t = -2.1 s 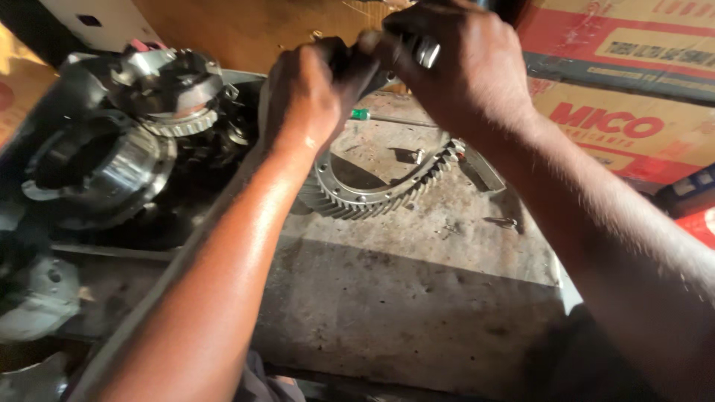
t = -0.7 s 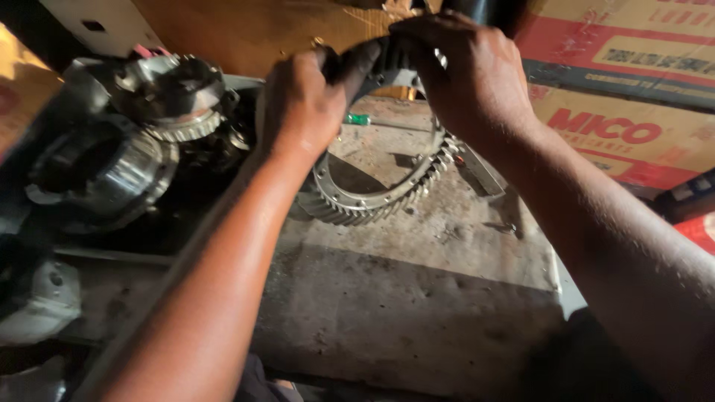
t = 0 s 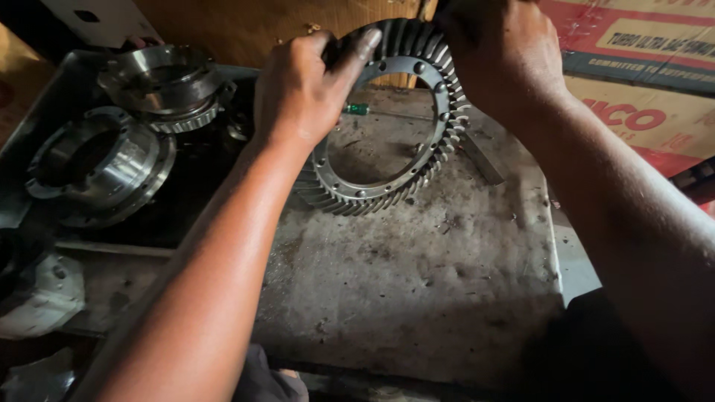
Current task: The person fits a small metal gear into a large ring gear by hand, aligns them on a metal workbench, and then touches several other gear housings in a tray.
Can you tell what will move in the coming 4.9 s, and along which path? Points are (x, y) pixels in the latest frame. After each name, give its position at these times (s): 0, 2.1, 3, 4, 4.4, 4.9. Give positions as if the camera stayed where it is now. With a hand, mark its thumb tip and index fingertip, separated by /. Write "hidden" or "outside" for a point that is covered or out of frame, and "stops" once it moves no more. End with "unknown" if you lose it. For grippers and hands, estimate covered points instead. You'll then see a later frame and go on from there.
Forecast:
large toothed ring gear: (382, 117) (375, 120) (378, 115) (382, 118) (390, 116) (392, 133)
left hand: (372, 43)/(338, 79) (379, 43)/(331, 49) (370, 47)/(350, 71) (373, 44)/(350, 77) (375, 55)/(341, 59) (399, 55)/(365, 64)
right hand: (444, 18)/(449, 18) (421, 26)/(416, 16) (449, 23)/(450, 19) (472, 33)/(471, 46) (482, 11)/(472, 77) (416, 11)/(429, 39)

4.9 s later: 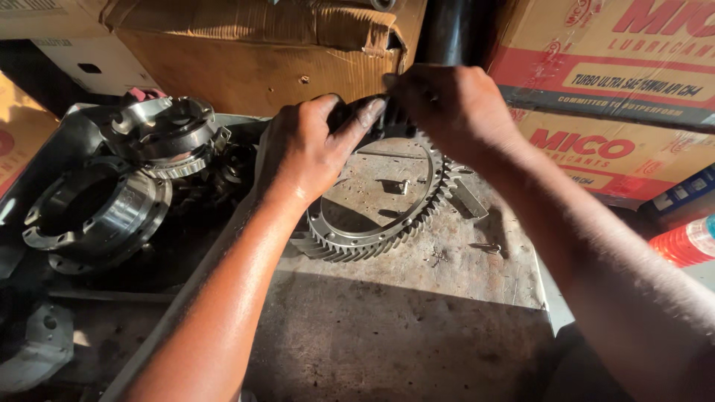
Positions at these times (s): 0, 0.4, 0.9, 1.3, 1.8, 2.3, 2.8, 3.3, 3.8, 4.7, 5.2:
large toothed ring gear: (374, 179) (365, 173) (367, 229) (375, 245) (370, 242) (375, 253) (378, 251) (376, 250) (374, 251) (374, 248) (375, 255)
small dark metal gear: (400, 112) (461, 94) (481, 89) (474, 101) (410, 157) (352, 189) hidden hidden hidden hidden hidden
left hand: (375, 113)/(347, 118) (355, 116)/(319, 101) (332, 186)/(303, 172) (338, 216)/(306, 213) (345, 174)/(320, 163) (322, 193)/(318, 182) (340, 210)/(326, 191) (327, 206)/(325, 205) (330, 200)/(326, 197) (339, 212)/(318, 193) (346, 214)/(324, 186)
right hand: (387, 79)/(403, 97) (457, 66)/(459, 85) (481, 59)/(483, 85) (471, 75)/(482, 98) (400, 141)/(412, 144) (358, 190)/(352, 183) (370, 198)/(375, 179) (373, 216)/(370, 174) (370, 185)/(368, 179) (375, 293)/(371, 284) (356, 277)/(357, 264)

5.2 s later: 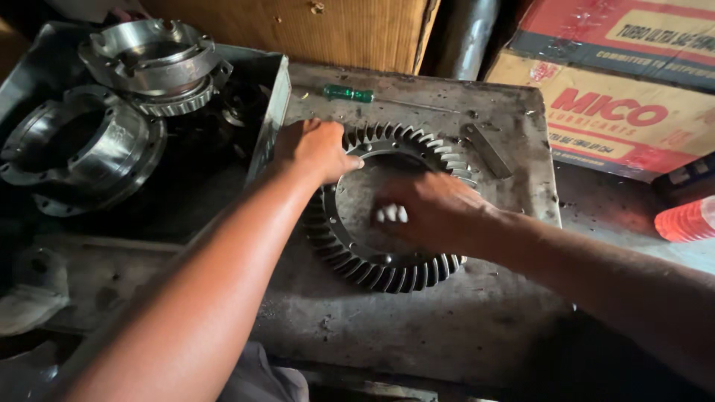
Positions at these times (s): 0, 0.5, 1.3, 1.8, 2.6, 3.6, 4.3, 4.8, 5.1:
left hand: (362, 163)/(339, 130) (353, 157)/(337, 128) (336, 157)/(328, 133) (338, 150)/(327, 136) (331, 139)/(315, 137) (354, 147)/(343, 127) (362, 151)/(346, 139) (366, 162)/(345, 143) (380, 144)/(367, 131)
right hand: (378, 228)/(378, 214) (334, 282)/(347, 234) (321, 287)/(331, 197) (348, 225)/(329, 197) (399, 119)/(399, 119) (394, 142)/(384, 132) (396, 143)/(393, 134) (392, 116)/(395, 106) (387, 120)/(383, 98)

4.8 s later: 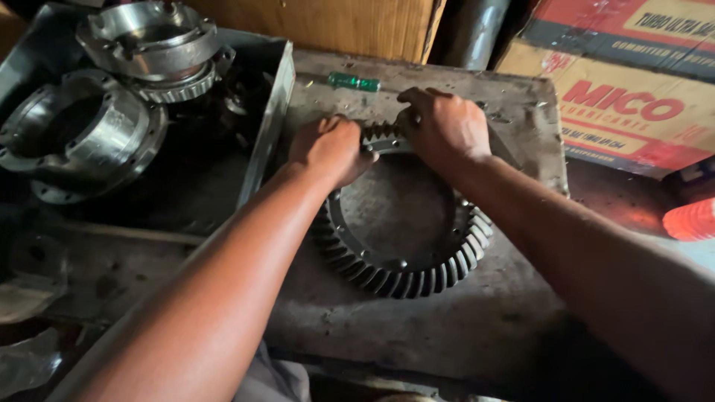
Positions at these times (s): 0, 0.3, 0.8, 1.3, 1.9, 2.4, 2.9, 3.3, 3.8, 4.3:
small dark metal gear: (407, 121) (396, 123) (403, 96) (416, 80) (418, 110) (412, 130) (399, 129) stops
left hand: (371, 159)/(350, 139) (386, 141)/(373, 127) (378, 103)/(359, 83) (379, 110)/(364, 98) (379, 151)/(362, 128) (377, 160)/(360, 139) (383, 160)/(365, 146) (382, 160)/(366, 150) (385, 164)/(364, 145) (387, 163)/(363, 145)
right hand: (400, 112)/(403, 102) (394, 116)/(391, 93) (411, 68)/(401, 59) (409, 75)/(408, 78) (408, 111)/(417, 107) (411, 137)/(414, 131) (408, 130)/(403, 120) (410, 136)/(405, 124) (410, 138)/(406, 125) (402, 135)/(396, 124)

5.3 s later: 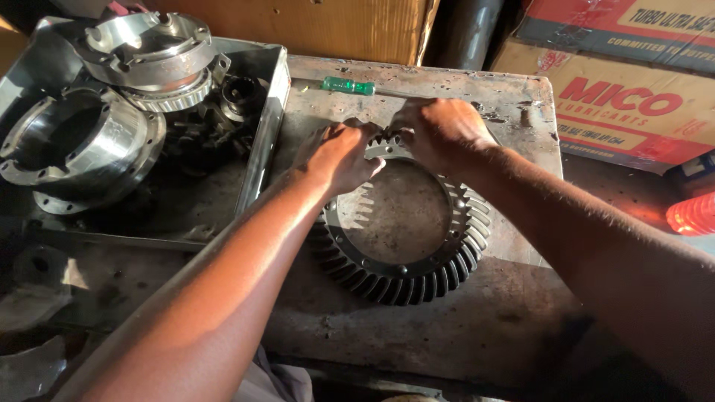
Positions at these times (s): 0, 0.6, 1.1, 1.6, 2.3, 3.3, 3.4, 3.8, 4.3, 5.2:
left hand: (380, 161)/(360, 151) (358, 153)/(359, 147) (368, 159)/(362, 136) (375, 164)/(362, 145) (372, 172)/(366, 143) (369, 161)/(362, 142) (369, 162)/(360, 143) (369, 162)/(361, 143) (365, 163)/(354, 142) (362, 163)/(354, 145)
right hand: (402, 135)/(395, 129) (396, 131)/(393, 122) (393, 145)/(386, 132) (396, 137)/(387, 127) (384, 137)/(388, 134) (388, 134)/(389, 131) stops

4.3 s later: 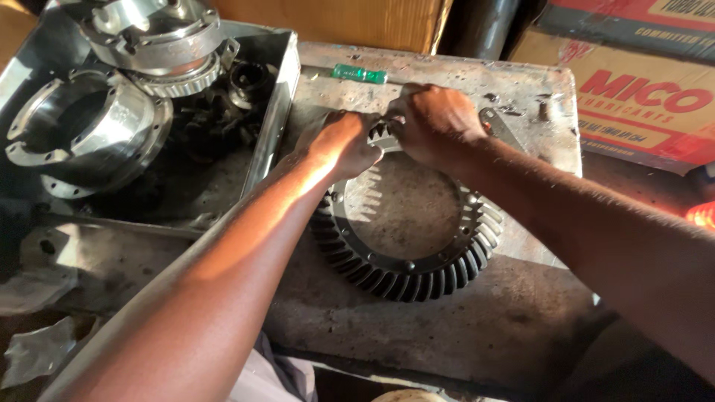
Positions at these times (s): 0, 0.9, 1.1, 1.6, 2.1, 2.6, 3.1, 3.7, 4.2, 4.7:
left hand: (375, 152)/(365, 131) (373, 152)/(364, 133) (370, 152)/(362, 138) (381, 157)/(387, 129) (381, 157)/(362, 140) (348, 114)/(349, 122) (381, 152)/(360, 142) (388, 160)/(371, 139) stops
right hand: (396, 121)/(399, 115) (398, 120)/(398, 117) (399, 118)/(406, 111) (409, 123)/(415, 124) (411, 123)/(408, 124) (406, 129)/(410, 120) (402, 126)/(407, 118) (400, 130)/(404, 125) stops

